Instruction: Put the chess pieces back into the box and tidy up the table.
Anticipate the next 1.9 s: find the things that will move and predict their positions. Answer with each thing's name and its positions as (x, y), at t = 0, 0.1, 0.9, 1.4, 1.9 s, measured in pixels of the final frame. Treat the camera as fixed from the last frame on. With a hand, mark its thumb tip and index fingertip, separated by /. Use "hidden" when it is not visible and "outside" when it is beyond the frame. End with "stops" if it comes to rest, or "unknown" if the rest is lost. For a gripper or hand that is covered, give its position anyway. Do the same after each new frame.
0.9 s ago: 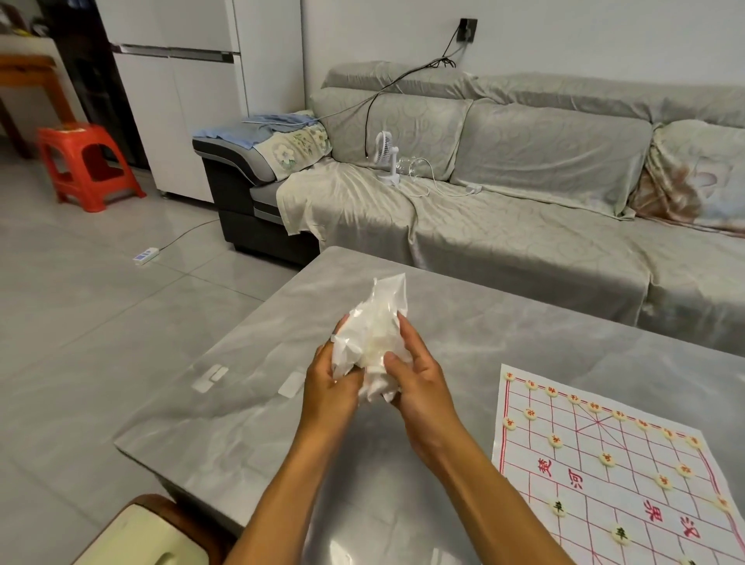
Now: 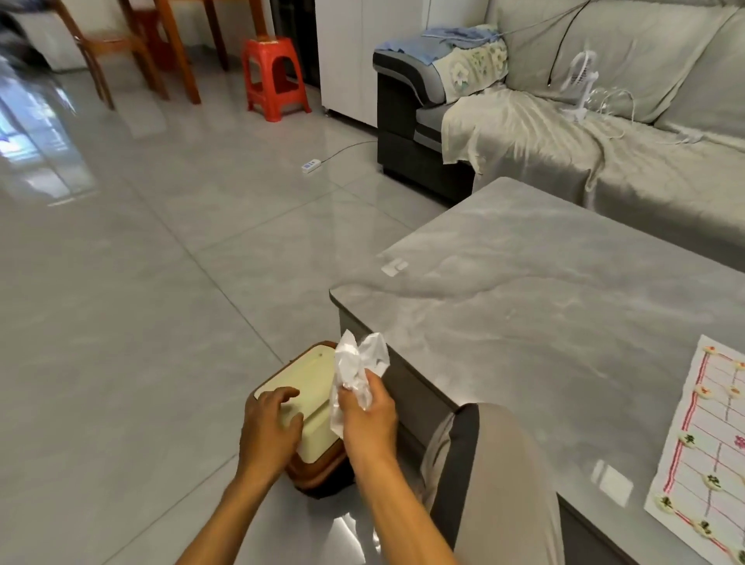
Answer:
crumpled white plastic wrapper: (357, 370) (352, 383) (344, 412) hidden hidden
cream trash can swing lid: (305, 394) (304, 392) (298, 393) (314, 410) (317, 408)
left hand: (306, 415)/(310, 407) (318, 445)/(313, 452) (300, 406)/(295, 383) (298, 404)/(294, 381) (320, 411)/(295, 381)
right hand: (343, 383)/(345, 374) (335, 397)/(347, 382) (310, 445)/(322, 429) (321, 441)/(326, 439) (318, 464)/(341, 437)

